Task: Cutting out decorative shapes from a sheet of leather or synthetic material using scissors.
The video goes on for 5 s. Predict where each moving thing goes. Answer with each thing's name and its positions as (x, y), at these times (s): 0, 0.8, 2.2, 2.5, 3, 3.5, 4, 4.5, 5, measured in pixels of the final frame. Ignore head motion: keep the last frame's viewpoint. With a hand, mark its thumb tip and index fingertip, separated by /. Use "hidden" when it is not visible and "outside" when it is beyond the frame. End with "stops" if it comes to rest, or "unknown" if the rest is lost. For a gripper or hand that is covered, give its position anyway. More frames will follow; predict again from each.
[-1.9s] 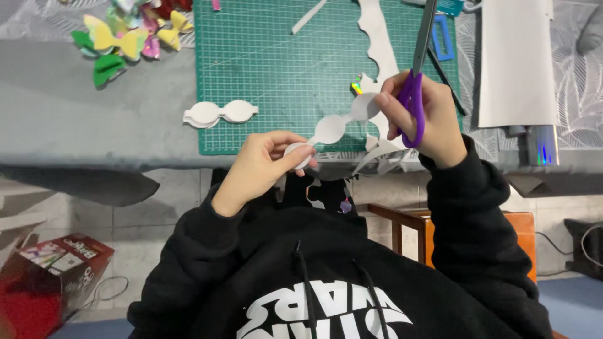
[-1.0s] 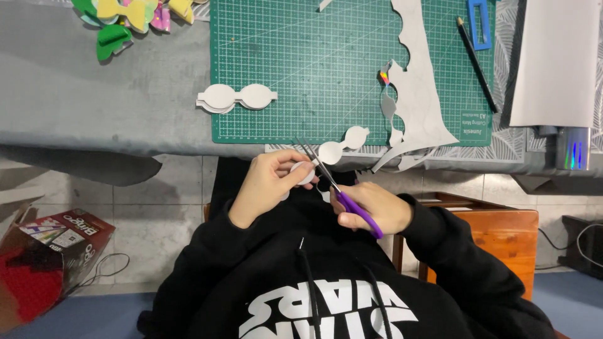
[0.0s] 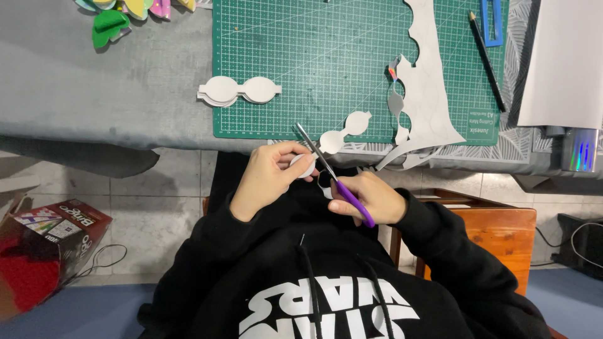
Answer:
purple-handled scissors: (336, 181) (478, 116) (536, 108) stops
white two-lobed bow cutout: (345, 133) (345, 133) (274, 117) (270, 99) (267, 94) stops
white two-lobed bow cutout: (297, 170) (293, 177) (271, 117) (269, 100) hidden hidden hidden hidden hidden
long white scalloped leather sheet: (427, 87) (427, 87) (427, 87) (427, 87) (427, 87) (443, 84) (428, 99) (408, 106) (395, 109)
thin holographic scrap strip: (397, 106) (397, 106) (397, 106) (397, 106) (397, 106) (397, 106) (387, 136) (367, 212) hidden
left hand: (310, 159)/(313, 158) (294, 162)/(312, 162) (263, 114)/(265, 122) (251, 82)/(233, 93) (196, 108)/(176, 120) (353, 211)/(353, 215) (352, 190)/(337, 201) (367, 184)/(364, 171) (370, 185)/(364, 186)
right hand: (330, 206)/(345, 206) (470, 127)/(482, 109) (304, 115)/(312, 102) (295, 92)/(303, 85) (426, 122)/(443, 104) (442, 157)/(459, 144) (440, 156)/(449, 162) (413, 179)/(426, 184) (401, 187)/(415, 191)

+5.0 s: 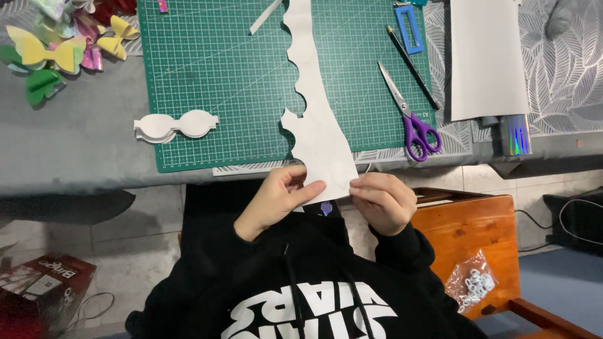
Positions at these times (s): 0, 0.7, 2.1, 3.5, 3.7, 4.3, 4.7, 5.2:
purple-handled scissors: (408, 115) (402, 111) (374, 192) (330, 193) (331, 194) (330, 192) (330, 193) (335, 190)
long white scalloped leather sheet: (318, 115) (302, 111) (309, 108) (307, 106) (307, 106) (309, 108) (308, 107) (314, 109)
left hand: (323, 188)/(320, 189) (310, 167)/(312, 189) (319, 174)/(309, 185) (322, 172)/(305, 180) (322, 173)/(304, 180) (323, 175)/(305, 183) (322, 174)/(305, 184) (327, 167)/(304, 133)
right hand: (349, 185)/(358, 186) (417, 136)/(424, 130) (379, 225)/(373, 218) (327, 234)/(333, 222) stops

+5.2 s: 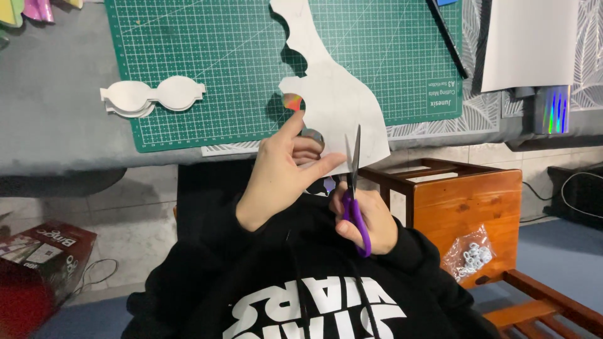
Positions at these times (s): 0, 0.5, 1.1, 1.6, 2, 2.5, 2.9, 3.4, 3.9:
long white scalloped leather sheet: (330, 89) (331, 90) (332, 90) (336, 92) (338, 93) (341, 94) (343, 95) (346, 96) (350, 97)
left hand: (341, 158)/(315, 113) (345, 160)/(307, 109) (346, 161)/(303, 108) (347, 168)/(318, 119) (345, 171)/(316, 119) (346, 167)/(317, 125) (347, 170)/(318, 133) (345, 174)/(323, 127) (348, 176)/(326, 130)
right hand: (338, 229)/(345, 214) (340, 228)/(334, 210) (342, 227)/(341, 216) (348, 234)/(342, 215) (349, 234)/(350, 222) (350, 237)/(349, 222) (350, 238)/(354, 224) (352, 241)/(358, 229) (361, 241)/(360, 226)

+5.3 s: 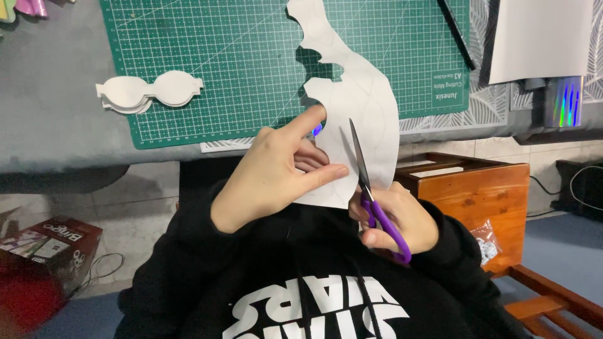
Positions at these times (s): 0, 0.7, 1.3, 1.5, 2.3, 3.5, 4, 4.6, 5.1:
purple-handled scissors: (367, 193) (368, 194) (370, 195) (370, 195) (369, 197) (365, 186) (364, 186) (364, 181) (370, 175)
long white scalloped leather sheet: (361, 94) (367, 97) (368, 99) (368, 99) (370, 103) (376, 105) (376, 105) (368, 105) (368, 108)
left hand: (346, 172)/(328, 128) (343, 179)/(333, 127) (344, 182)/(325, 142) (344, 182)/(327, 140) (345, 188)/(326, 153) (348, 175)/(349, 88) (350, 174)/(347, 91) (352, 150)/(338, 159) (357, 156)/(345, 168)
right hand: (367, 239)/(374, 222) (376, 242)/(371, 218) (372, 243)/(387, 221) (375, 245)/(386, 220) (375, 244)/(384, 220) (347, 226)/(335, 206) (345, 224)/(334, 209) (343, 220)/(338, 212) (339, 225)/(344, 208)

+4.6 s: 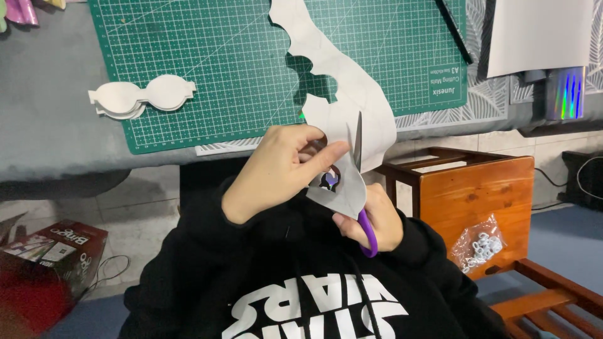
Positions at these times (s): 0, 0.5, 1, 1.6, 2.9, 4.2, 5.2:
left hand: (344, 148)/(331, 158) (350, 154)/(340, 166) (352, 156)/(345, 173) (349, 158)/(339, 169) (344, 153)/(340, 161) (341, 151)/(342, 154) (340, 147)/(339, 142)
right hand: (340, 218)/(336, 211) (336, 224)/(341, 207) (331, 221)/(341, 208) (337, 222)/(343, 207) (346, 215)/(334, 205) (349, 217)/(352, 207) (346, 217)/(351, 204)

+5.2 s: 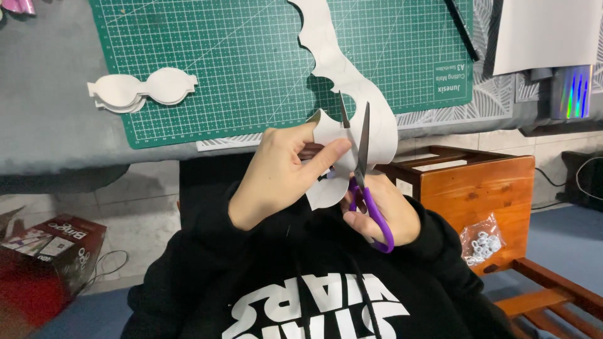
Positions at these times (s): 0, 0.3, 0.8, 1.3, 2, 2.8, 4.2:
purple-handled scissors: (361, 180) (362, 180) (363, 178) (365, 177) (365, 174) (367, 175) (354, 166)
left hand: (345, 146)/(343, 140) (345, 147)/(338, 147) (345, 149)/(334, 153) (345, 150)/(327, 161) (343, 150)/(342, 157) (340, 155)/(331, 162) (341, 142)/(340, 152)
right hand: (348, 217)/(354, 203) (353, 217)/(361, 205) (354, 216)/(362, 203) (359, 215)/(369, 204) (362, 211)/(368, 197) (370, 213)/(381, 201) (340, 214)/(350, 199)

